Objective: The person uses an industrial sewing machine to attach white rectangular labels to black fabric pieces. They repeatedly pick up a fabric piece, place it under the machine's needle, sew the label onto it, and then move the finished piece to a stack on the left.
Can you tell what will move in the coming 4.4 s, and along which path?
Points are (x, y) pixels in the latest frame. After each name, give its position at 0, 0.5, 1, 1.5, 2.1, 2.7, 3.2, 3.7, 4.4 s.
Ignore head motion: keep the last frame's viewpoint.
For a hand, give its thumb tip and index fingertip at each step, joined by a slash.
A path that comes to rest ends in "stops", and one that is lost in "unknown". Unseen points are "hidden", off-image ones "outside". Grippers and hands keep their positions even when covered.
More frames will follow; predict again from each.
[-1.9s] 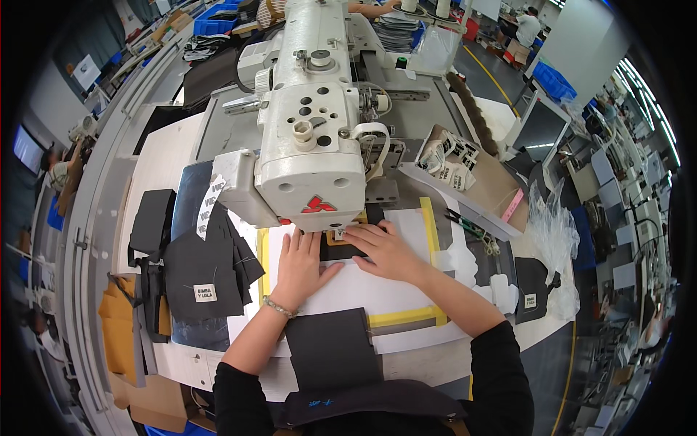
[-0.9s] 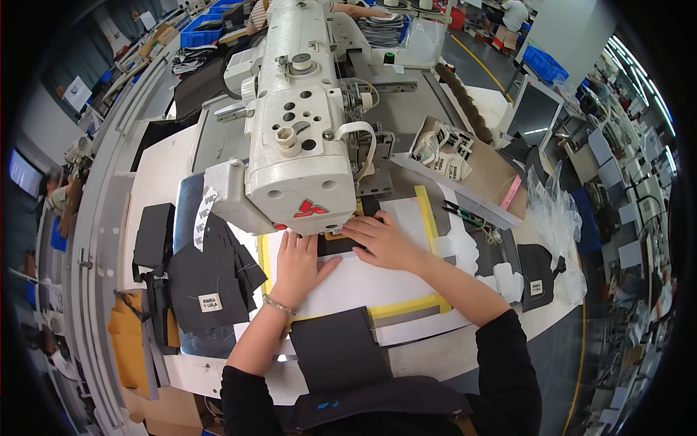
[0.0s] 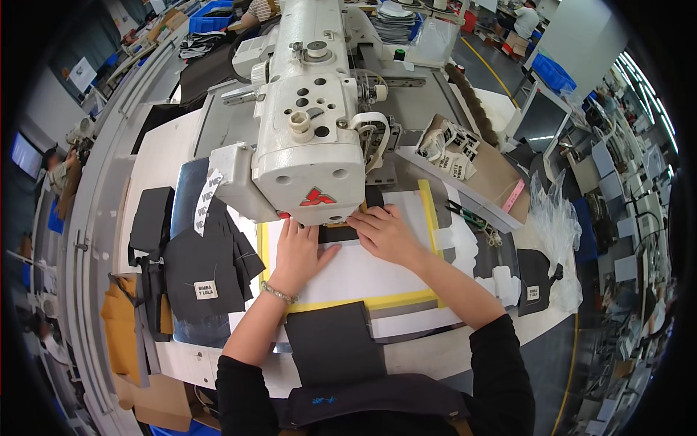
black fabric piece with white label: (340, 229) (328, 236) (331, 238) (337, 240) (337, 242) (336, 243) (340, 230) (339, 230) (349, 230)
left hand: (337, 247)/(316, 217) (313, 258)/(296, 226) (316, 247)/(319, 234) (321, 244)/(331, 233) (320, 245)/(325, 233) (321, 245)/(329, 232) (318, 230)/(322, 223) (316, 233)/(320, 225) (314, 249)/(316, 244)
right hand: (361, 235)/(353, 222) (342, 249)/(333, 235) (348, 244)/(340, 235) (357, 248)/(346, 241) (357, 246)/(351, 241) (351, 248)/(346, 241) (375, 228)/(370, 229) (366, 228)/(362, 228) (387, 240)/(385, 235)

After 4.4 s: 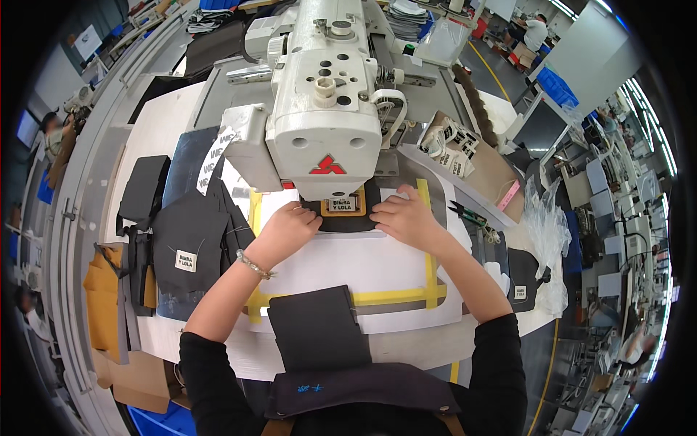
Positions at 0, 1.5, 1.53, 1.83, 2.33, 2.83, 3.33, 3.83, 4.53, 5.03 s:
black fabric piece with white label: (343, 214) (310, 295) (310, 295) (311, 300) (310, 298) (244, 212) (195, 246) stops
green-handled thread snips: (468, 214) (428, 216) (422, 219) (354, 242) (355, 227) (455, 205) (468, 219) stops
small translucent white backing piece: hidden hidden hidden hidden hidden hidden hidden (444, 239) (352, 244) (355, 226)
left hand: (308, 229)/(310, 224) (323, 341)/(338, 334) (324, 342)/(338, 336) (325, 349)/(339, 342) (302, 325)/(311, 316) (185, 240)/(188, 231) (163, 296)/(164, 287) (288, 256)/(293, 253) (347, 260)/(345, 243) (342, 266)/(352, 235)
right hand: (382, 226)/(381, 221) (434, 228)/(426, 210) (426, 229)/(415, 209) (370, 239)/(340, 226) (363, 233)/(350, 217) (454, 213)/(453, 193) (474, 227)/(476, 209) (443, 243)/(448, 236) (362, 259)/(361, 247) (361, 253)/(362, 233)

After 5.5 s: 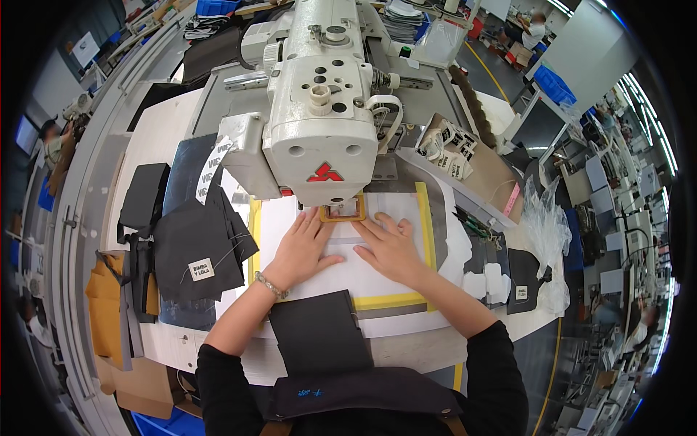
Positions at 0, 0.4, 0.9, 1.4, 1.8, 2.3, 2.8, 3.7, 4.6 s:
black fabric piece: (321, 331) (321, 331) (321, 331) (321, 331) (321, 331) (326, 333) (325, 333) (396, 249) (372, 218)
left hand: (340, 259)/(330, 215) (349, 266)/(340, 234) (364, 253)/(352, 208) (366, 253)/(354, 211) (354, 250)/(355, 223) (322, 319)/(323, 316) (323, 317)/(325, 314) (387, 303)/(405, 289) (335, 248)/(343, 240)
right hand: (357, 249)/(357, 223) (353, 251)/(355, 223) (355, 255)/(354, 231) (356, 254)/(355, 228) (372, 288)/(370, 260) (366, 343)/(359, 331) (369, 341)/(359, 331) (413, 273)/(421, 243) (399, 239)/(405, 205)

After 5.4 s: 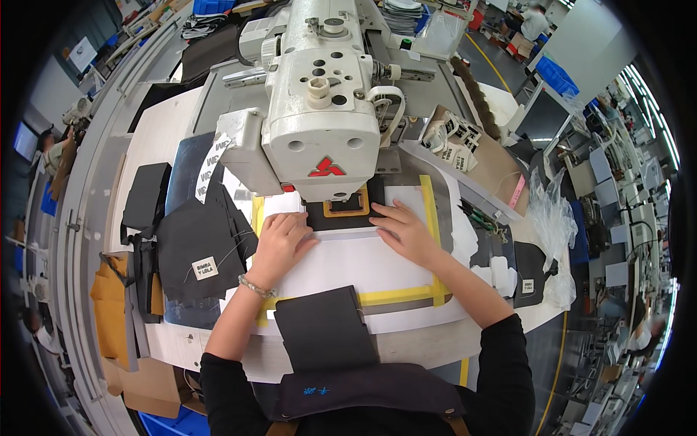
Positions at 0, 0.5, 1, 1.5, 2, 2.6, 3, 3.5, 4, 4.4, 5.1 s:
white rectangular printed label: hidden hidden hidden hidden hidden hidden hidden hidden hidden (460, 157) (387, 307)
left hand: (312, 243)/(307, 233) (310, 243)/(307, 238) (309, 243)/(309, 235) (309, 244)/(308, 233) (310, 244)/(307, 240) (311, 246)/(310, 235) (310, 245)/(310, 236) (308, 244)/(310, 234) (308, 246)/(307, 235) (306, 248)/(308, 236) (364, 309)/(381, 305)
right hand: (381, 232)/(375, 223) (388, 236)/(384, 229) (388, 240)/(384, 232) (388, 240)/(384, 232) (387, 242)/(386, 232) (385, 243)/(384, 226) (386, 245)/(385, 227) (469, 245)/(472, 231) (487, 197)/(489, 189) (461, 165)/(462, 151) (381, 305)/(354, 291)

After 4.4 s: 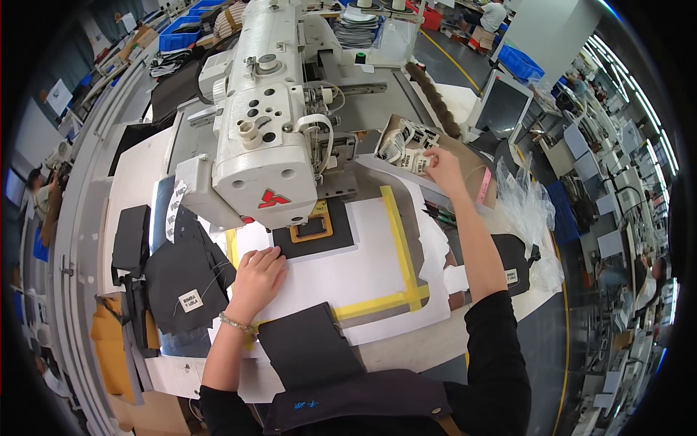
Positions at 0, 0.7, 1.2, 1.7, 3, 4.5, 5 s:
white rectangular printed label: (423, 161) (360, 319) (311, 271) (310, 255) (310, 228) stops
left hand: (282, 272)/(282, 260) (340, 323)/(353, 318) (311, 278)/(305, 265) (306, 258)/(301, 255) (317, 261)/(311, 235) (307, 262)/(286, 222) (311, 260)/(288, 221)
right hand: (425, 169)/(424, 155) (355, 317)/(328, 307) (319, 283)/(315, 252) (319, 259)/(315, 252) (325, 237)/(322, 231) (327, 255)/(307, 234) (328, 251)/(311, 234)

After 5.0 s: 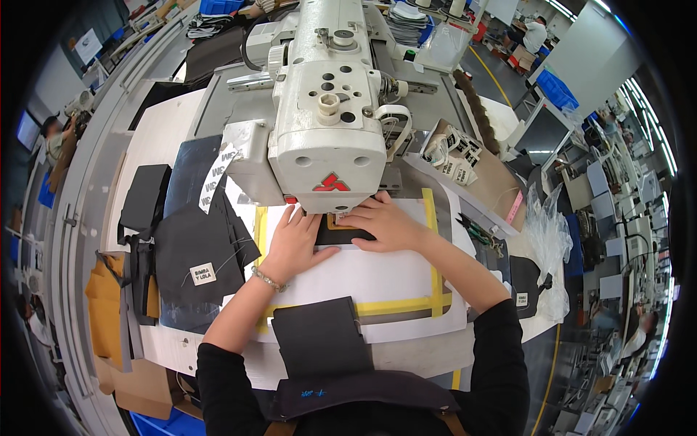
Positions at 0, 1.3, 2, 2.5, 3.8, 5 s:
black fabric piece: (346, 228) (347, 230) (343, 221) (345, 221) (333, 232) (331, 234)
left hand: (337, 250)/(320, 206) (335, 251)/(321, 210) (324, 232)/(312, 207) (321, 229)/(311, 208) (316, 236)/(332, 223) (318, 238)/(327, 225)
right hand: (356, 243)/(341, 224) (362, 246)/(343, 224) (360, 234)/(345, 213) (367, 228)/(351, 216) (352, 241)/(346, 230) (348, 247)/(338, 230)

